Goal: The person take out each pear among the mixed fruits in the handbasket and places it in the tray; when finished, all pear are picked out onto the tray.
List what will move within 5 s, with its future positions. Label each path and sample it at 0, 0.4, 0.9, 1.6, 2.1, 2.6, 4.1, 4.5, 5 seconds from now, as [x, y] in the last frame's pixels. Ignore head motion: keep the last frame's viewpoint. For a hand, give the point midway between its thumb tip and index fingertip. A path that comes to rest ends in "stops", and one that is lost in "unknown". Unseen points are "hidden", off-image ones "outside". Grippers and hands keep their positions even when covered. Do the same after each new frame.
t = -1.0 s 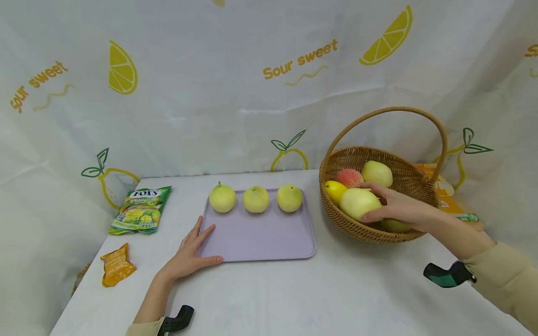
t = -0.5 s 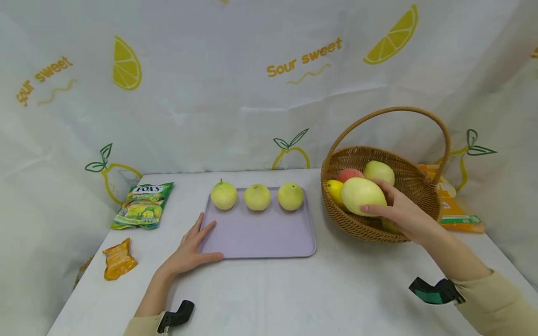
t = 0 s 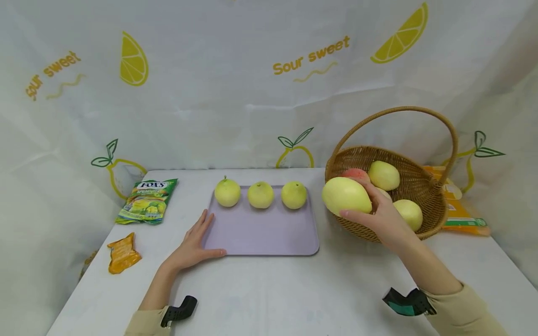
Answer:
pale yellow-green pear: [346, 197] [312, 209] [286, 222] [262, 227] [247, 229] [233, 230] [220, 232] stops
right hand: [351, 194] [316, 207] [291, 220] [267, 224] [250, 226] [237, 225] [238, 229] [252, 237] [277, 242]

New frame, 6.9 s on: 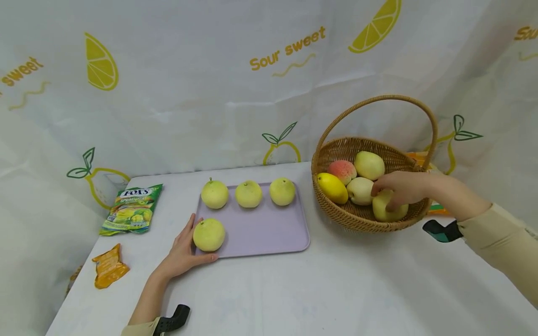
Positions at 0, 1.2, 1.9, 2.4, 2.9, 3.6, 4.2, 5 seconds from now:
pale yellow-green pear: [389, 205] [383, 202] [376, 193] [366, 185] [354, 178] [318, 187] [294, 210] [276, 224]
right hand: [385, 205] [386, 206] [377, 192] [372, 179] [361, 173] [325, 182] [302, 204] [283, 218]

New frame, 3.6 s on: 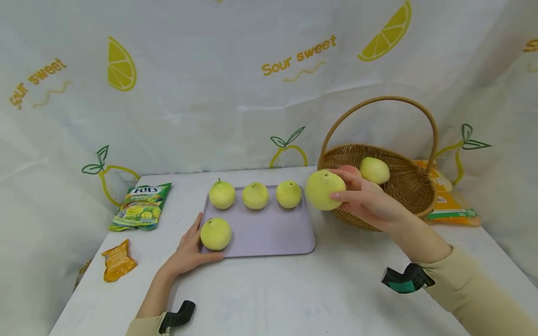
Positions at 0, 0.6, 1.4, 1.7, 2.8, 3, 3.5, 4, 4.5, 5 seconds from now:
pale yellow-green pear: [325, 189] [301, 212] [282, 225] [274, 231] [256, 235] stops
right hand: [332, 185] [309, 206] [289, 220] [280, 226] [261, 230] [261, 230] [271, 228] [289, 225] [304, 218] [323, 204]

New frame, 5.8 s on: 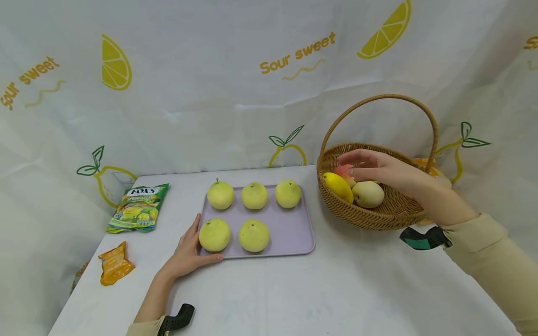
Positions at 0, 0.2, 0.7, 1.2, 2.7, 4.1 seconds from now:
right hand: [351, 167] [358, 160] [365, 146] [373, 149] [376, 162] [379, 171]

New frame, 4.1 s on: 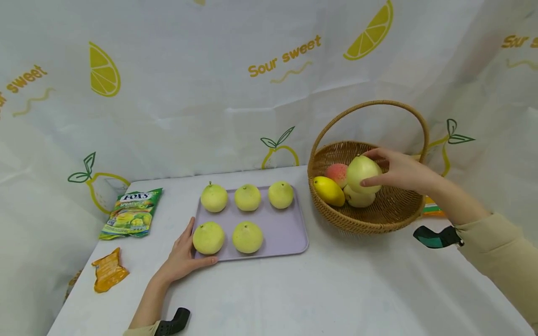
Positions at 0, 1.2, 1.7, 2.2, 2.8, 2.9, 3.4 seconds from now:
pale yellow-green pear: [364, 175] [343, 191] [325, 198] [308, 212] [294, 224] [292, 225] hidden
right hand: [368, 170] [351, 186] [333, 196] [317, 210] [300, 223] [298, 225] unknown

